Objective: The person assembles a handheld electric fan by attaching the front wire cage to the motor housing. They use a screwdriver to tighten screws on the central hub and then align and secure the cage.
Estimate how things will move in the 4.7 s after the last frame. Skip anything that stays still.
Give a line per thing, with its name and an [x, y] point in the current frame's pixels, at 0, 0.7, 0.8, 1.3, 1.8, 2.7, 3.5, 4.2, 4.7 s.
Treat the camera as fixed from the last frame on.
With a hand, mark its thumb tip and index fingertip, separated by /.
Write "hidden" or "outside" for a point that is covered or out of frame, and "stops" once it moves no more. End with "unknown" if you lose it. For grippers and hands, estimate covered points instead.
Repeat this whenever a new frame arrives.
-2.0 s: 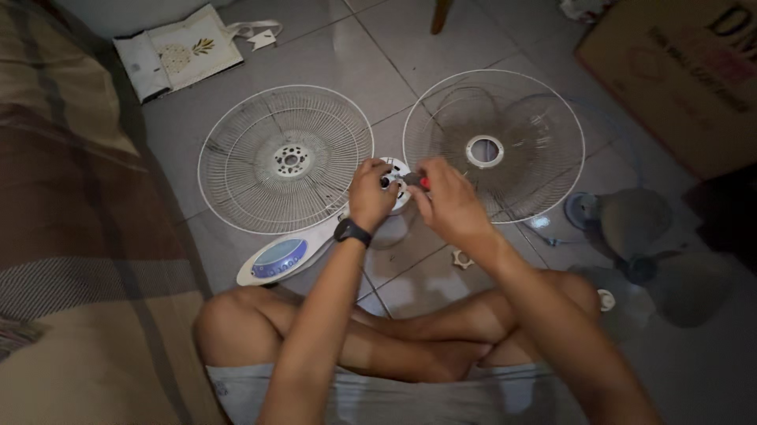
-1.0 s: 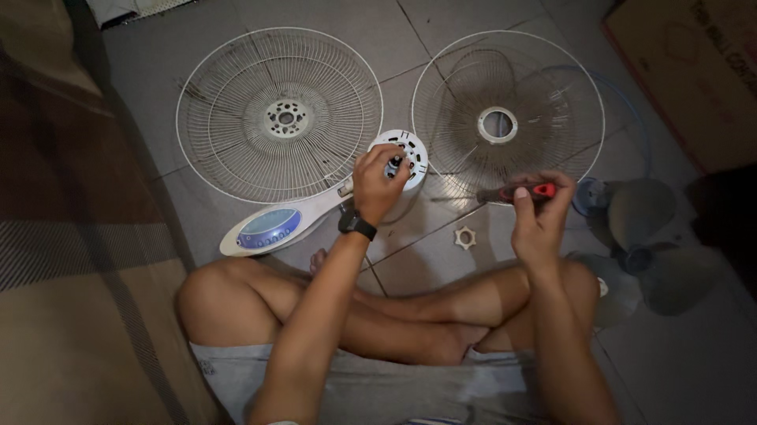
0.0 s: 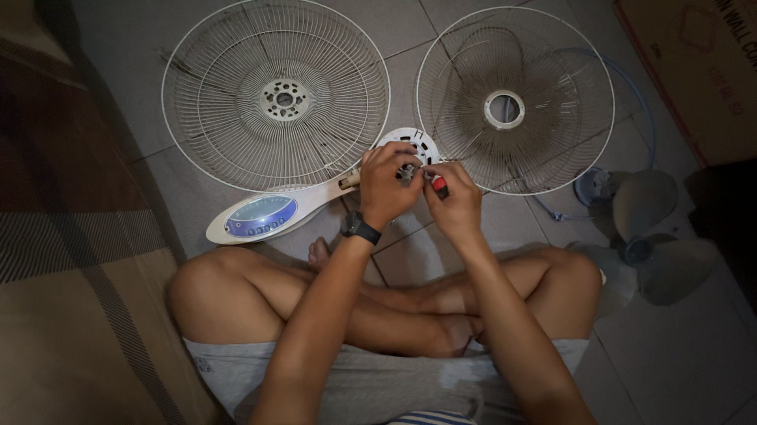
red and black screwdriver: [440, 189] [441, 198] [437, 200] [434, 207] [432, 226] [432, 226] [432, 226] [432, 226] [441, 225]
left hand: [419, 171]/[416, 165] [419, 187]/[408, 134] [418, 188]/[409, 132] [413, 186]/[406, 131] [417, 189]/[404, 128] [420, 193]/[400, 135] [419, 191]/[400, 136] [424, 194]/[398, 139] [418, 200]/[400, 131]
right hand: [424, 179]/[427, 165] [429, 194]/[428, 198] [422, 194]/[428, 196] [418, 198]/[433, 192] [415, 193]/[427, 132] [406, 180]/[421, 140] [425, 194]/[434, 141] [429, 169]/[435, 160] [438, 212]/[455, 196]

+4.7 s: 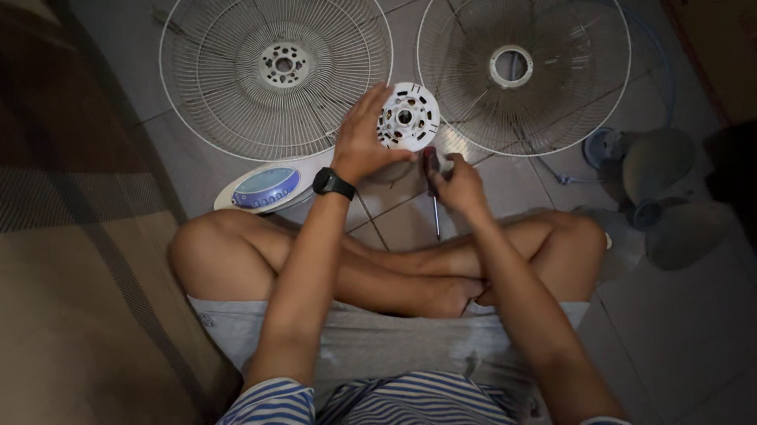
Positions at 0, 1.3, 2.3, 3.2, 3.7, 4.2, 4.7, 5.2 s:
red and black screwdriver: [433, 185] [356, 74] [328, 78] [309, 72] [311, 78] [325, 78] [325, 76] [337, 86]
white fan motor housing with base: [407, 117] [388, 108] [391, 108] [392, 106] [391, 107] [386, 108] [387, 112] [390, 119]
left hand: [409, 159]/[389, 84] [409, 147]/[368, 83] [414, 149]/[372, 82] [413, 145]/[373, 82] [413, 145]/[370, 81] [381, 107]/[369, 82] [379, 105]/[370, 79] [384, 105]/[383, 95]
right hand: [432, 173]/[449, 155] [402, 72]/[418, 36] [388, 81]/[389, 50] [379, 62]/[371, 17] [370, 54]/[369, 23] [378, 48]/[391, 24] [351, 78]/[356, 55] [366, 74]/[345, 37]

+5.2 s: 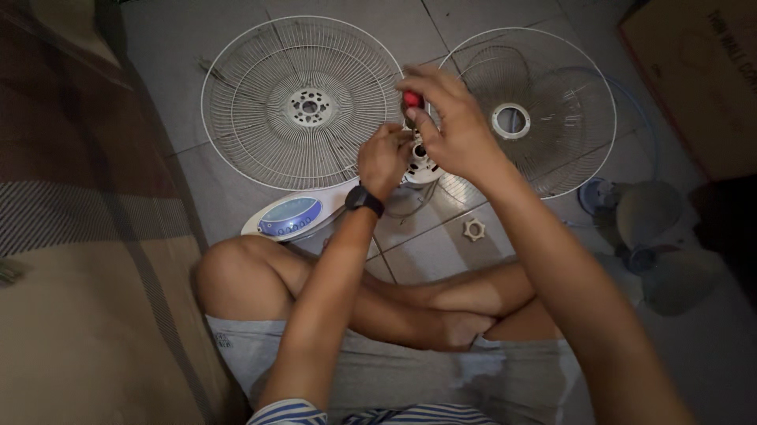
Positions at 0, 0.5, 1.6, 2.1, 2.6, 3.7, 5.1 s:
red and black screwdriver: [412, 114] [405, 106] [413, 104] [415, 102] [413, 113] [490, 200] [440, 239]
left hand: [411, 143]/[410, 135] [411, 124]/[413, 105] [415, 115]/[410, 89] [411, 116]/[406, 94] [410, 137]/[409, 130] [414, 139]/[406, 128] [412, 138]/[405, 135]
right hand: [411, 112]/[400, 81] [410, 108]/[403, 71] [406, 113]/[405, 77] [406, 111]/[409, 66] [415, 118]/[405, 83] [526, 201]/[543, 185] [457, 225]/[462, 217]

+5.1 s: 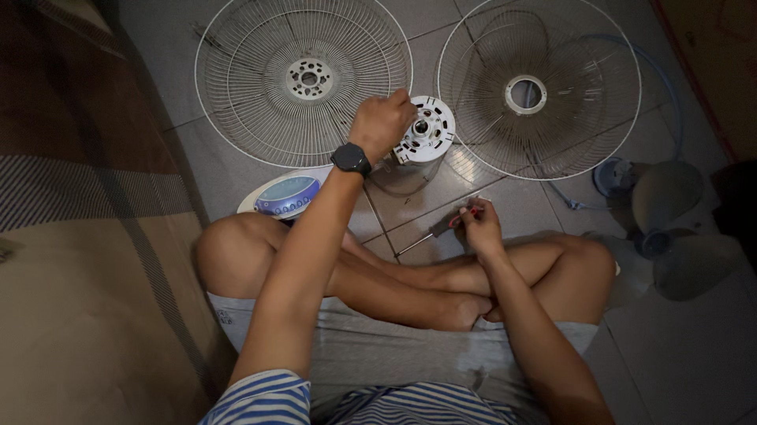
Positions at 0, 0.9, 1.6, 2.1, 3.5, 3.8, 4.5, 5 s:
red and black screwdriver: [445, 226] [449, 67] [415, 73] [408, 76] [405, 81] [399, 78] [389, 82] [391, 84]
white fan motor housing with base: [422, 129] [410, 125] [409, 122] [410, 123] [412, 123] [411, 123] [403, 131] [403, 131]
left hand: [413, 118]/[406, 116] [395, 119]/[400, 101] [397, 115]/[399, 107] [399, 114]/[399, 105] [399, 114]/[400, 106] [395, 115]/[399, 105] [405, 96]/[393, 63] [409, 99]/[386, 58]
right hand: [462, 210]/[467, 203] [475, 57]/[482, 30] [440, 62]/[433, 36] [428, 64]/[425, 42] [422, 72]/[415, 52] [408, 78]/[411, 50] [369, 80]/[375, 56] [372, 87]/[389, 63]

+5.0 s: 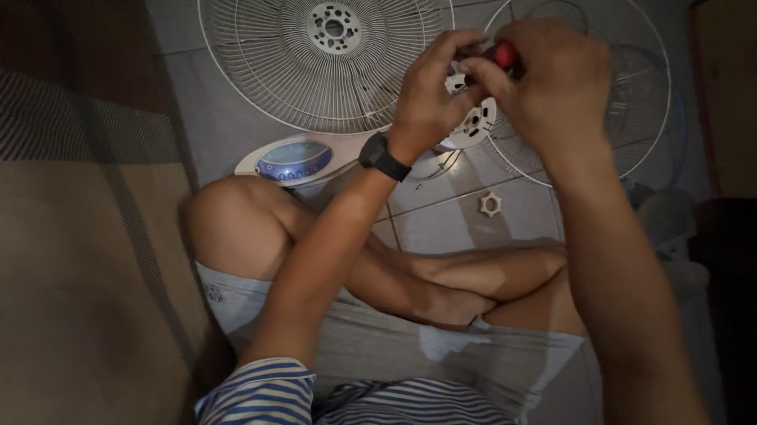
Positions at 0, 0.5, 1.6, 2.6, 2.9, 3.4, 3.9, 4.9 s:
red and black screwdriver: [483, 67] [493, 72] [484, 69] [482, 61] [491, 69] [469, 80] [496, 85] [493, 80]
left hand: [488, 87]/[483, 33] [484, 108]/[491, 52] [478, 108]/[491, 52] [466, 80]/[477, 51] [452, 160]/[439, 74] [459, 154]/[444, 85] [461, 152]/[445, 82] [463, 164]/[447, 86]
right hand: [465, 67]/[497, 44] [473, 79]/[509, 57] [464, 75]/[502, 55] [494, 67]/[499, 44] [475, 51]/[506, 33] [446, 68]/[481, 43] [488, 85]/[516, 76] [500, 95]/[500, 34]

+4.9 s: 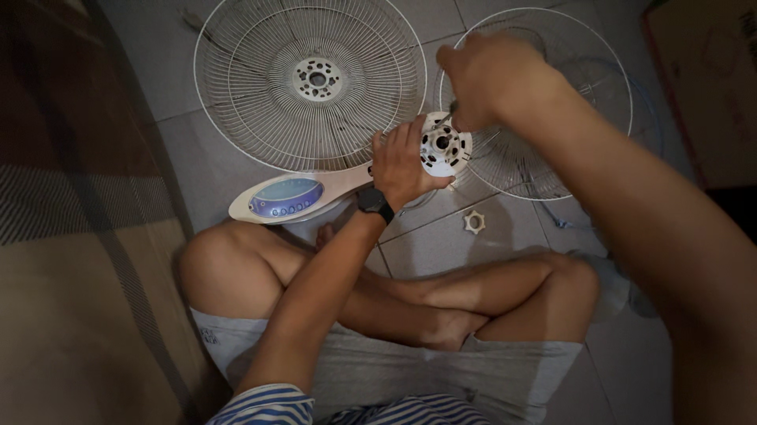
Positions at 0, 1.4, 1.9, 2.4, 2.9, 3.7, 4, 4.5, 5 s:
red and black screwdriver: [457, 106] [456, 117] [456, 113] [457, 101] [475, 140] [513, 108] [481, 110] [471, 93] [468, 96]
left hand: [448, 183]/[421, 116] [452, 180]/[419, 115] [451, 180]/[421, 113] [452, 180]/[421, 112] [454, 176]/[420, 110] [457, 183]/[425, 110] [428, 135]/[434, 112] [438, 130]/[436, 122] [427, 123]/[427, 120]
right hand: [465, 119]/[456, 66] [453, 103]/[477, 87] [474, 122]/[460, 118] [456, 103]/[458, 83] [500, 168]/[474, 156] [529, 106]/[532, 96] [512, 119]/[509, 108] [487, 116]/[487, 104] [487, 116]/[484, 104]

